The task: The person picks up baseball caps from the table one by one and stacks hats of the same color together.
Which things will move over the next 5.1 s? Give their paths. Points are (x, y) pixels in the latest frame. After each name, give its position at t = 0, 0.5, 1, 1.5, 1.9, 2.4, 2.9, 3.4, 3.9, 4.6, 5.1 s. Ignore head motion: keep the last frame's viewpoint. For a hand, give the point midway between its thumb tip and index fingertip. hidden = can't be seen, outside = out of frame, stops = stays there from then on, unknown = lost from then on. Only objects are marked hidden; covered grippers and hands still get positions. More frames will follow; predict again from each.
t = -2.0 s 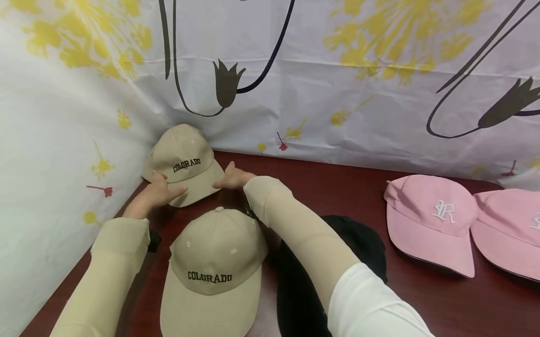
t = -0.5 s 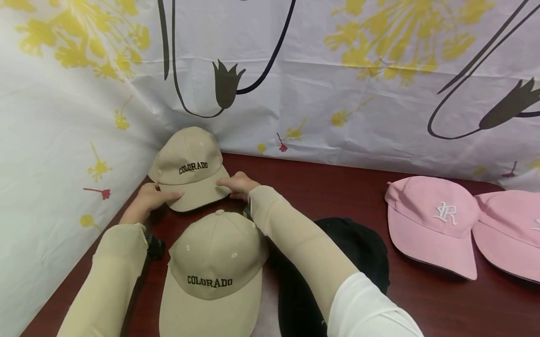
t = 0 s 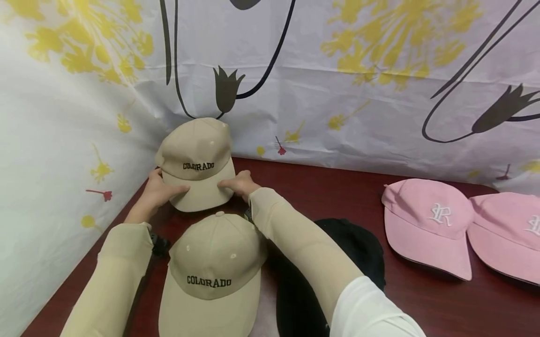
beige Colorado cap: (197, 164) (201, 156) (205, 147) (204, 137) (206, 131) (215, 135) (225, 150) (219, 172) (220, 214) (217, 256) (214, 279)
left hand: (180, 177) (183, 168) (183, 158) (179, 148) (179, 144) (186, 148) (194, 160) (185, 181) (183, 214) (184, 251) (185, 274)
right hand: (235, 178) (235, 169) (239, 161) (242, 151) (246, 147) (253, 155) (259, 177) (255, 200) (259, 235) (251, 276) (243, 304)

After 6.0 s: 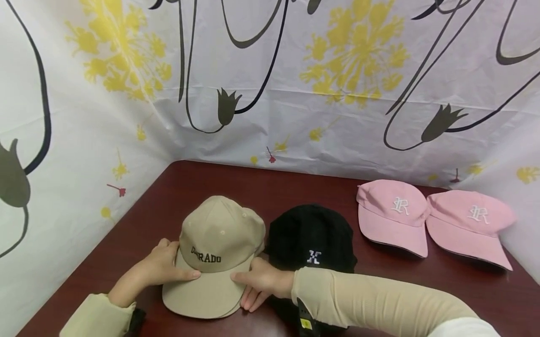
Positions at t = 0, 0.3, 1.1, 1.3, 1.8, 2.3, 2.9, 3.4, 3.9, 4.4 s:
left hand: (196, 261) (195, 263) (192, 245) (208, 226) (293, 199) (350, 203) (404, 216) (404, 218) (397, 216) (392, 215)
right hand: (240, 287) (238, 285) (268, 266) (291, 245) (347, 228) (383, 231) (424, 232) (445, 229) (441, 225) (429, 222)

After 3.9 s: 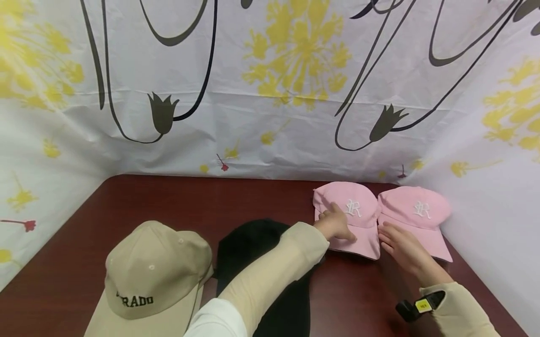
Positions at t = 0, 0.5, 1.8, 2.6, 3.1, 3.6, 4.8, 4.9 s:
pink cap with white R: (348, 217) (348, 217) (348, 219) (357, 214) (363, 214) (368, 218) (377, 249) (376, 255)
left hand: (349, 220) (344, 219) (336, 216) (345, 208) (352, 207) (356, 208) (354, 235) (354, 240)
right hand: (389, 225) (379, 222) (376, 220) (383, 218) (391, 216) (399, 218) (409, 246) (409, 252)

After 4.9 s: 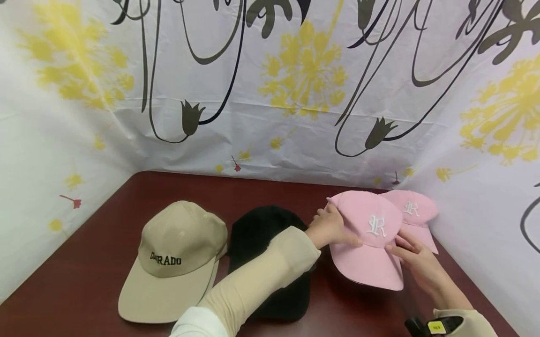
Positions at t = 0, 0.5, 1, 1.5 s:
pink cap with white R: (368, 237) (360, 258) stops
left hand: (349, 223) (341, 244) (339, 253) (340, 254)
right hand: (396, 236) (388, 258) (382, 263) (383, 265)

